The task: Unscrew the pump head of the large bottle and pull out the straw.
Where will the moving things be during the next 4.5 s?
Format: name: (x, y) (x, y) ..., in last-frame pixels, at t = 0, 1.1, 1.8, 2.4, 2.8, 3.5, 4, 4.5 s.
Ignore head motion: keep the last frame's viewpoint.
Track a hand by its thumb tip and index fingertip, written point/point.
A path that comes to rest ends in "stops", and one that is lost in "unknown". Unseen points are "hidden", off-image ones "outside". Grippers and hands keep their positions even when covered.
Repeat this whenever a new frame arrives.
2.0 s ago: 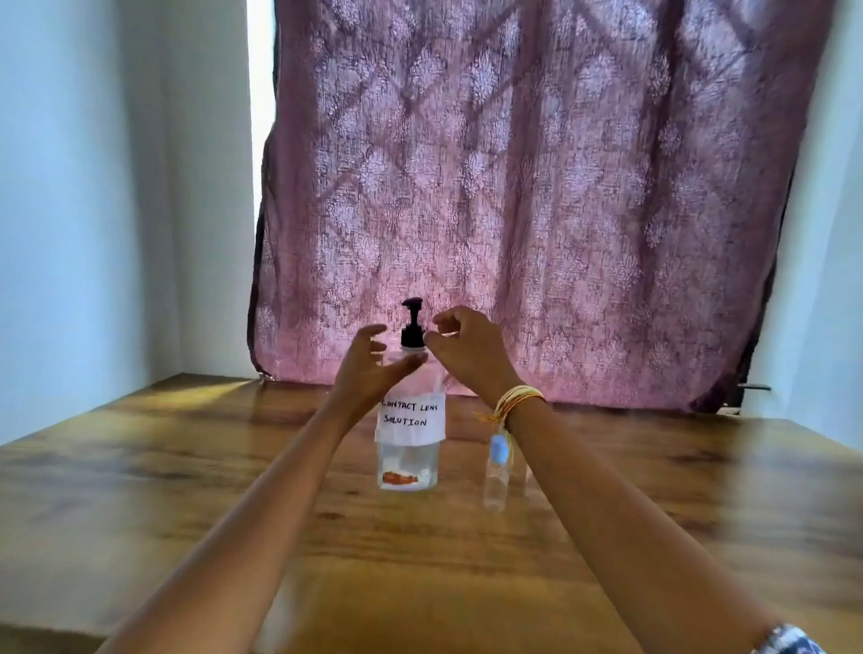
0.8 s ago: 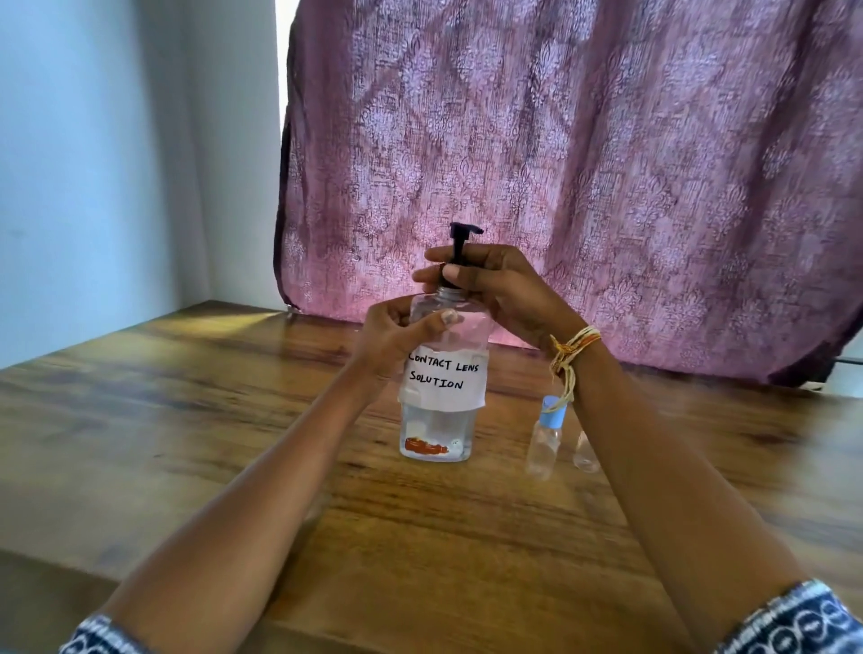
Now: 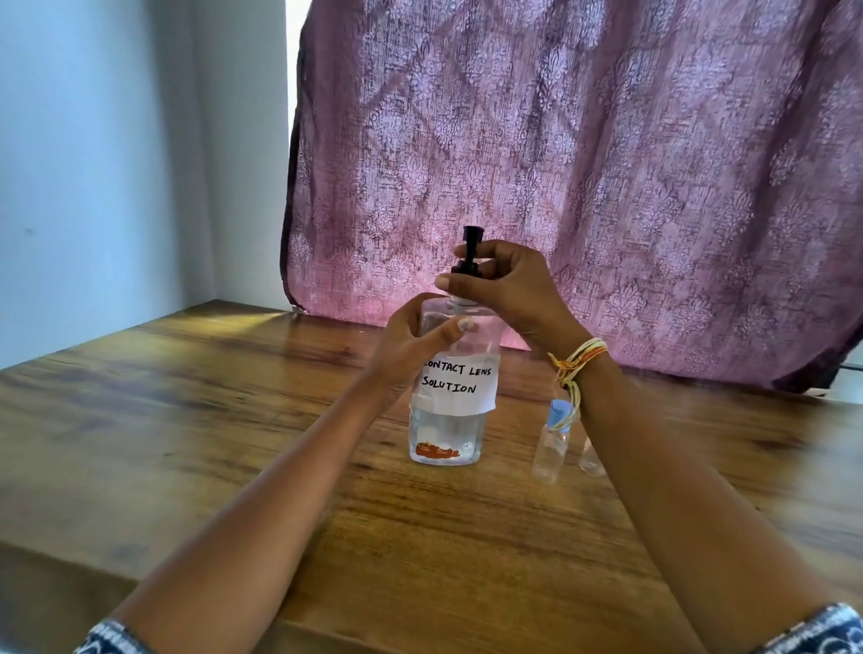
black pump head with straw: (467, 270) (466, 271) (463, 271) (464, 274) (506, 219) (593, 176) (664, 161) (556, 275)
right hand: (443, 287)/(456, 260) (465, 281)/(456, 257) (460, 278)/(456, 265) (458, 283)/(452, 263) (505, 219)/(501, 205) (611, 162)/(610, 145) (705, 137)/(707, 119) (553, 243)/(554, 246)

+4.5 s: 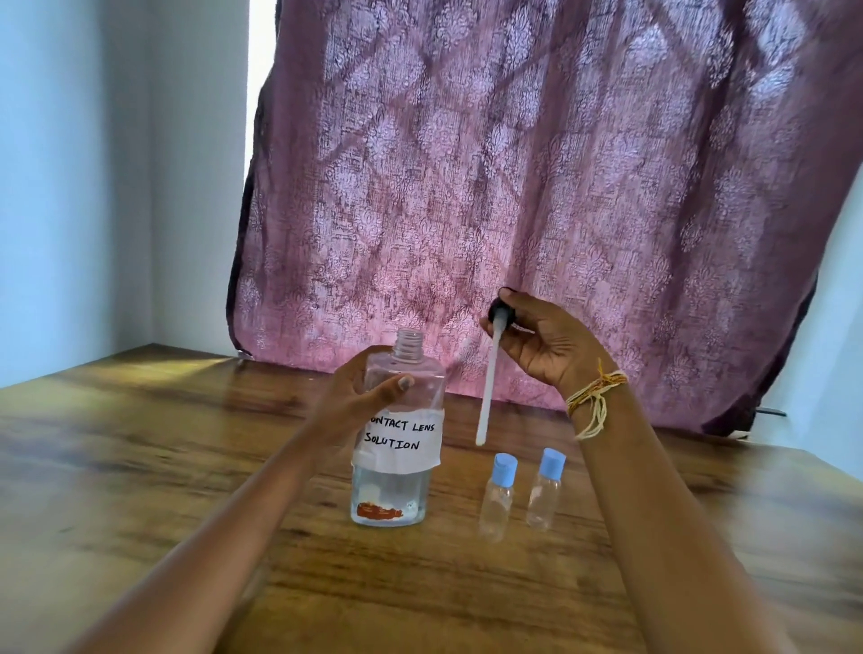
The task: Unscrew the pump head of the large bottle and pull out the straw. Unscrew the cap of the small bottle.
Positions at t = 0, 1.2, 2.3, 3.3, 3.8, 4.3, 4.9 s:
large clear labeled bottle: (398, 438) (397, 434) (425, 443) stops
black pump head with straw: (498, 330) (600, 417) (643, 535) (659, 547) stops
small clear bottle: (496, 511) (496, 511) (496, 511) (500, 516) (506, 524) (516, 529) (515, 536)
small blue cap: (503, 469) (503, 469) (503, 469) (514, 476) (524, 482) (530, 478) (526, 485)
left hand: (412, 391)/(413, 360) (413, 398)/(415, 366) (422, 514)/(419, 446) (421, 521)/(372, 410) (515, 552)/(506, 513) (546, 534)/(531, 529) (535, 540)/(525, 522)
right hand: (495, 300)/(496, 303) (594, 398)/(597, 408) (637, 515)/(657, 540) (493, 488)/(509, 462) (508, 492)/(523, 486) (511, 481)/(523, 484) (528, 486)/(520, 471)

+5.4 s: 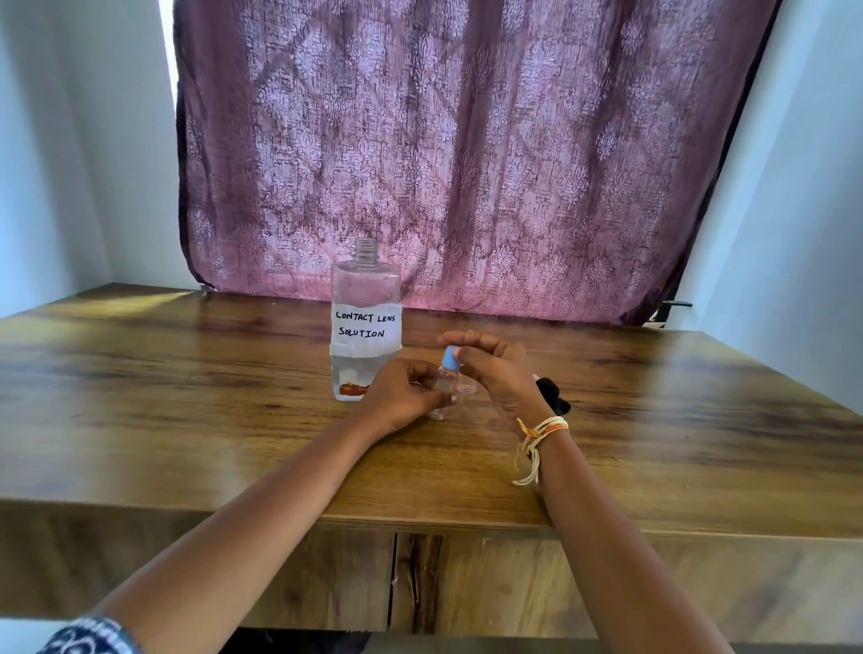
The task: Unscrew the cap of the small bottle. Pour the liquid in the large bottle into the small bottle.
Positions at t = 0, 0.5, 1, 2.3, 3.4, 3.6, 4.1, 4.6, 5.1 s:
large clear labeled bottle: (365, 328) (365, 328) (365, 328) (365, 328) (365, 328) (365, 328) (382, 332) (389, 316) (452, 241)
small blue cap: (450, 359) (457, 357) (453, 356) (535, 426) hidden hidden hidden (535, 426) (535, 426)
left hand: (458, 399)/(448, 380) (453, 400)/(443, 375) (450, 398)/(441, 374) (462, 420)/(453, 381) (342, 339)/(329, 332) (340, 338)/(344, 333) (353, 343)/(366, 338) (359, 329)/(373, 319) (425, 300)/(395, 260)
right hand: (449, 354)/(444, 343) (435, 367)/(439, 338) (441, 369)/(446, 335) (535, 437)/(526, 413) (380, 330)/(404, 279) (368, 327)/(382, 293) (382, 360)/(397, 286) (389, 345)/(380, 306) (434, 264)/(441, 225)

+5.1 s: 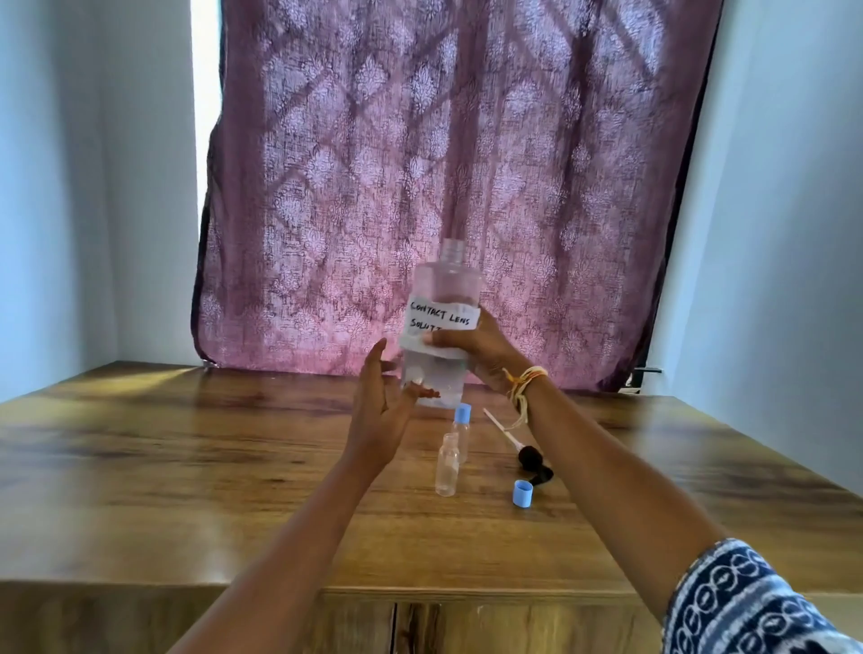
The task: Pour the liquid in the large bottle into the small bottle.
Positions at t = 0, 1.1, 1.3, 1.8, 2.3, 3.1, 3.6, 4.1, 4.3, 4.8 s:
large clear labeled bottle: (441, 329) (505, 381) (497, 390) (488, 404) (488, 398) (487, 401) (490, 397) stops
small clear bottle: (448, 467) (425, 456) (421, 454) (418, 434) (423, 432) (420, 439) stops
left hand: (419, 380)/(392, 344) (436, 455)/(433, 437) (437, 452)/(429, 429) (431, 428)/(421, 409) (434, 426)/(425, 406) (429, 427)/(431, 414) stops
right hand: (426, 347)/(432, 314) (490, 396)/(504, 340) (484, 409)/(488, 347) (475, 433)/(474, 366) (485, 428)/(471, 366) (484, 430)/(468, 372) (485, 424)/(471, 368) stops

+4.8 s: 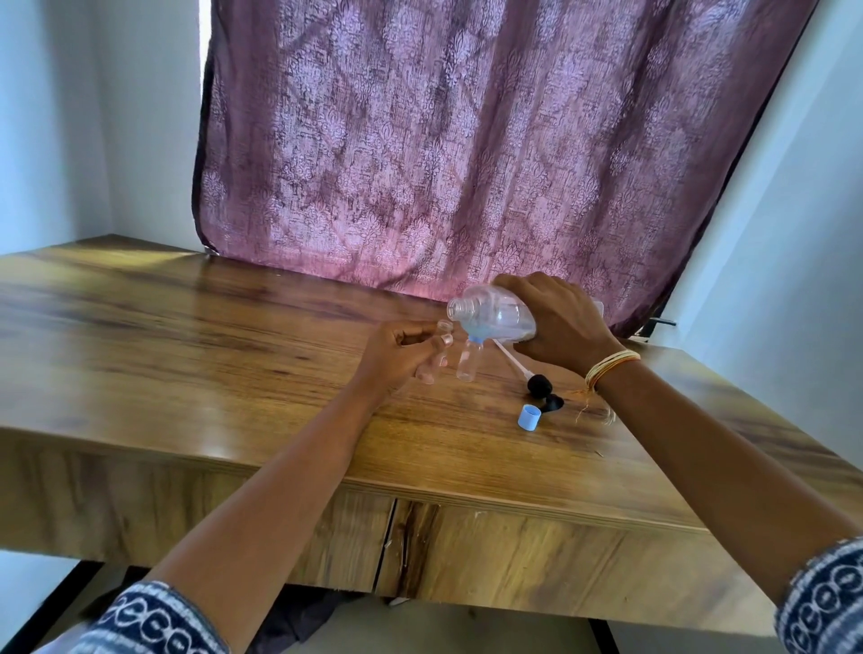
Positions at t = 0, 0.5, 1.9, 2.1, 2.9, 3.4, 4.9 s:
large clear labeled bottle: (518, 314) (517, 312) (519, 309) (519, 308) (518, 311) (512, 315) (445, 271)
small clear bottle: (433, 353) (434, 353) (434, 352) (433, 352) (434, 354) (434, 353) (392, 348)
left hand: (445, 339)/(447, 330) (445, 339)/(445, 331) (446, 337)/(446, 326) (445, 336)/(445, 326) (444, 339)/(445, 328) (443, 339)/(442, 327) (406, 337)/(399, 326)
right hand: (502, 341)/(499, 283) (502, 340)/(499, 282) (507, 335)/(502, 280) (509, 335)/(503, 280) (506, 336)/(501, 279) (502, 340)/(497, 283) (423, 276)/(453, 239)

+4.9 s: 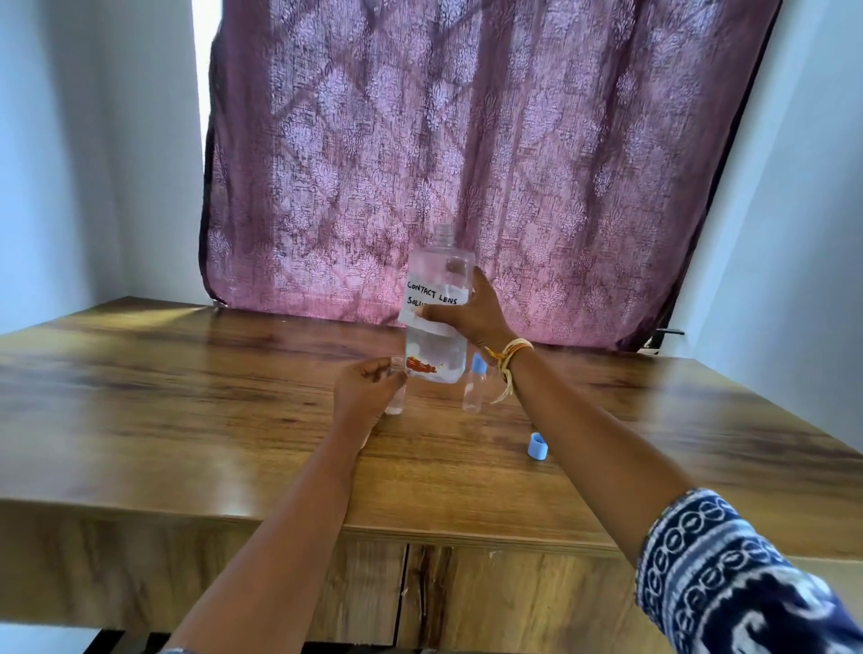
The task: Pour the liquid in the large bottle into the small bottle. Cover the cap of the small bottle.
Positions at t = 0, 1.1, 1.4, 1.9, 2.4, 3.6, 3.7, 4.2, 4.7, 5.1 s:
large clear labeled bottle: (438, 309) (409, 338) stops
small clear bottle: (395, 387) (421, 396) (464, 413) (464, 421) stops
small blue cap: (538, 446) (538, 446) (538, 446) (511, 414) (485, 370) (469, 388) stops
left hand: (408, 374)/(400, 364) (432, 381)/(426, 369) (477, 402)/(472, 389) (480, 420)/(473, 396) (475, 428)/(468, 396) (477, 428)/(479, 409) stops
right hand: (419, 314)/(446, 276) (452, 343)/(474, 311) (523, 404)/(530, 405) (501, 404)/(501, 405) (473, 382)/(485, 372) (467, 390)/(464, 377) (459, 391)/(468, 381) (481, 391)/(464, 367) (468, 382)/(468, 358) (471, 394)/(472, 365)

